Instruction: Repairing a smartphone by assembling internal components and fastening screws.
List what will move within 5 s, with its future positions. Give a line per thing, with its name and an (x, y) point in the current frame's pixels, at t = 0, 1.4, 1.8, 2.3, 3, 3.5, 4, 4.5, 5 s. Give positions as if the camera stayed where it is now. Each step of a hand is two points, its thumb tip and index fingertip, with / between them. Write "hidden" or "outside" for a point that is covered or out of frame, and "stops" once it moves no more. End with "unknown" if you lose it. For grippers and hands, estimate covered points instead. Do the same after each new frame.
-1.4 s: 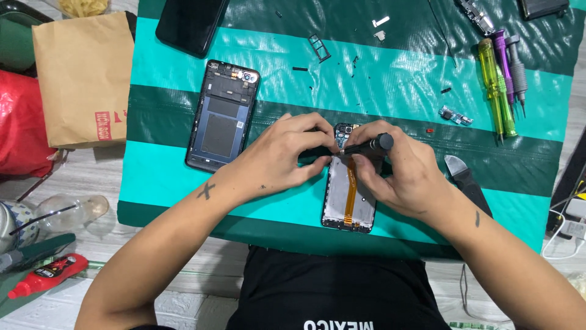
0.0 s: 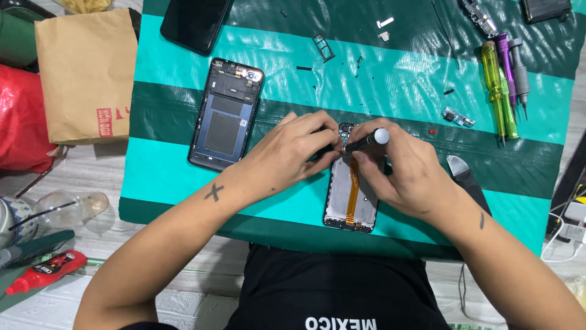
black precision screwdriver: (366, 143) (340, 142) (342, 138) (333, 149) (348, 144) (335, 154) (476, 83) (431, 123) (424, 141)
left hand: (332, 155)/(335, 147) (337, 161)/(350, 103) (327, 155)/(352, 95) (320, 159)/(322, 148) (323, 164)/(332, 147) (323, 163)/(334, 145) (334, 173)/(368, 151) (340, 173)/(368, 152) (335, 176)/(371, 152)
right hand: (360, 155)/(358, 135) (348, 157)/(339, 134) (349, 151)/(338, 127) (341, 159)/(332, 139) (348, 155)/(343, 129) (345, 160)/(336, 143) (472, 101)/(453, 60) (432, 133)/(415, 108) (423, 147)/(409, 130)

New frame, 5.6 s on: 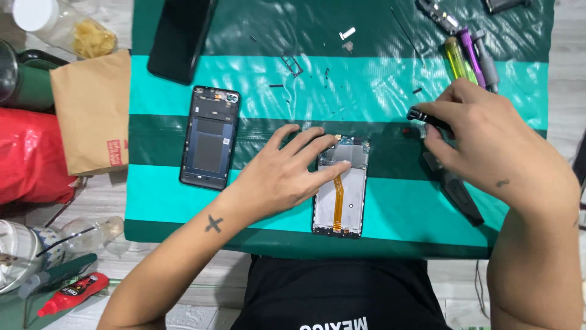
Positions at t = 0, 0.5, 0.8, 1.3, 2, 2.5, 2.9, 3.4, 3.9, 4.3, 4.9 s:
black precision screwdriver: (430, 120) (429, 112) (438, 105) (445, 104) (416, 121) (427, 138) (430, 168) (420, 181) (409, 154) (382, 154) (368, 161)
left hand: (322, 178)/(343, 160) (301, 73)/(302, 71) (306, 48)/(305, 53) (322, 34)/(325, 40) (340, 152)/(344, 147) (344, 163)/(337, 144) (338, 166)/(328, 148) (337, 157)/(327, 144) (339, 151)/(346, 127) (351, 166)/(369, 128) (348, 165)/(363, 134)
right hand: (432, 132)/(421, 110) (429, 121)/(424, 103) (436, 116)/(433, 97) (438, 113)/(442, 101) (405, 126)/(419, 110) (385, 152)/(408, 135) (378, 176)/(405, 158) (368, 175)/(385, 169) (363, 154)/(386, 143) (366, 161)/(368, 148) (359, 164)/(356, 153)

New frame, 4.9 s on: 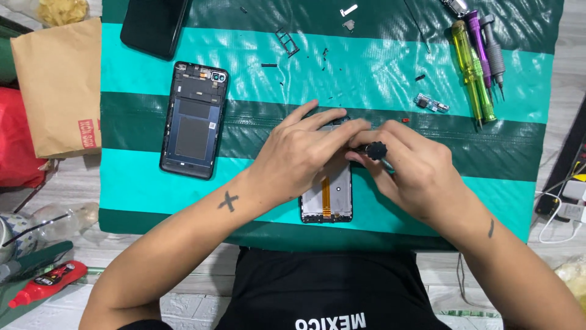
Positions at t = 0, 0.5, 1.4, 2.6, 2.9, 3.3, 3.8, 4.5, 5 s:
black precision screwdriver: (369, 149) (373, 143) (361, 141) (357, 145) (357, 140) (355, 144) (356, 142) (347, 154) (353, 151)
left hand: (345, 153)/(364, 119) (350, 156)/(368, 100) (334, 147)/(335, 136) (358, 166)/(359, 100) (348, 163)/(359, 81) (356, 156)/(364, 74) (321, 140)/(327, 122) (326, 149)/(326, 135) (327, 147)/(334, 128)
right hand: (359, 153)/(356, 141) (359, 150)/(360, 140) (365, 151)/(354, 121) (358, 149)/(353, 124) (368, 149)/(353, 123) (352, 154)/(347, 127) (353, 152)/(345, 121) (355, 157)/(343, 142) (360, 150)/(351, 140)

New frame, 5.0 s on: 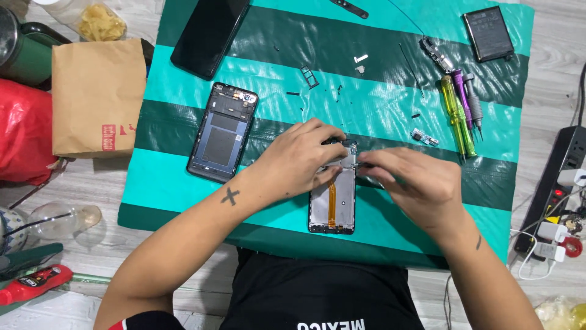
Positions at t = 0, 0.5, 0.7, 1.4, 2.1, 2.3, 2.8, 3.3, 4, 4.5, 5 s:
black precision screwdriver: (363, 165) (436, 139) (444, 111) (360, 67) (364, 71) (383, 56) (373, 61) (371, 89) (368, 144) (361, 153) (359, 167)
left hand: (336, 166)/(343, 151) (336, 167)/(340, 154) (336, 169)/(340, 156) (335, 174)/(338, 163) (331, 169)/(335, 152) (332, 168)/(335, 154) (331, 169)/(338, 154) (339, 154)/(344, 144) (342, 140)/(351, 139) (342, 143)/(352, 143) (340, 154)/(340, 153)
right hand: (369, 166)/(364, 156) (433, 152)/(438, 98) (437, 129)/(425, 86) (366, 77)/(375, 73) (369, 84)/(368, 70) (387, 66)/(383, 60) (373, 73)/(375, 65) (369, 106)/(374, 93) (362, 148)/(357, 135) (362, 149)/(355, 141) (366, 166)/(355, 149)

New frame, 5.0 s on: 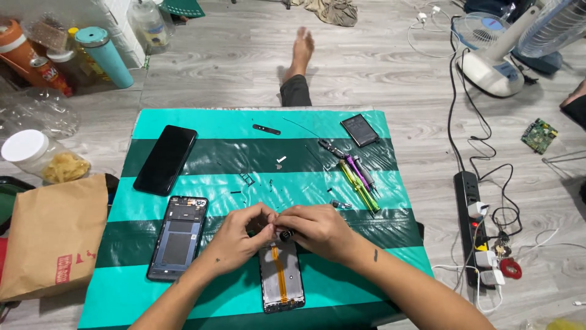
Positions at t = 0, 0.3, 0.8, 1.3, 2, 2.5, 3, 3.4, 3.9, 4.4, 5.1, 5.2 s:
black precision screwdriver: (285, 235) (288, 231) (289, 227) (319, 191) (312, 199) (313, 203) (312, 208) (314, 213) (317, 211) (309, 212) (294, 216) (294, 217)
left hand: (273, 230)/(274, 230) (271, 226)/(274, 230) (271, 224)/(272, 226) (246, 204)/(253, 210) (266, 219)/(271, 223) (266, 221)/(272, 225) (268, 225)/(272, 225) (267, 233)/(272, 230) (269, 231)/(273, 233) (273, 231)/(274, 227) (286, 236)/(286, 221) (286, 236)/(286, 222)
right hand: (291, 233)/(277, 221) (296, 233)/(279, 223) (289, 226)/(279, 222) (314, 191)/(307, 193) (294, 210)/(303, 202) (295, 212)/(305, 205) (300, 225)/(303, 209) (303, 231)/(303, 214) (303, 230)/(306, 212) (292, 231)/(301, 211) (292, 230)/(291, 220) (292, 229)/(291, 220)

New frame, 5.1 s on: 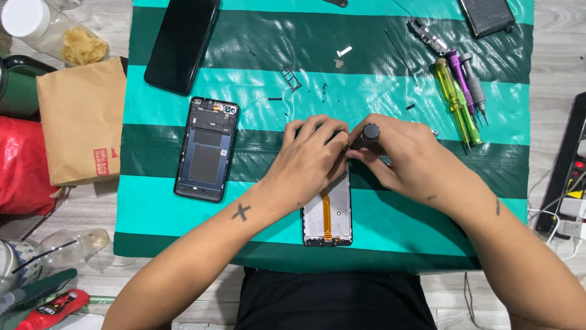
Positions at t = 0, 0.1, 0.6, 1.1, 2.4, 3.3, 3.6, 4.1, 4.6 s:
black precision screwdriver: (364, 137) (365, 138) (369, 135) (370, 133) (359, 136) (355, 137) (350, 133) (343, 137) (341, 135)
left hand: (345, 158)/(348, 139) (345, 158)/(349, 140) (338, 171)/(342, 139) (339, 173)/(340, 141) (338, 169)/(343, 131) (351, 158)/(326, 83) (347, 149)/(330, 82) (342, 149)/(326, 75) (342, 151)/(325, 74)
right hand: (358, 155)/(359, 142) (358, 154)/(360, 142) (356, 152)/(359, 141) (354, 152)/(357, 139) (355, 143)/(347, 116) (357, 139)/(346, 113) (349, 142)/(339, 116) (352, 149)/(329, 117) (353, 147)/(331, 113)

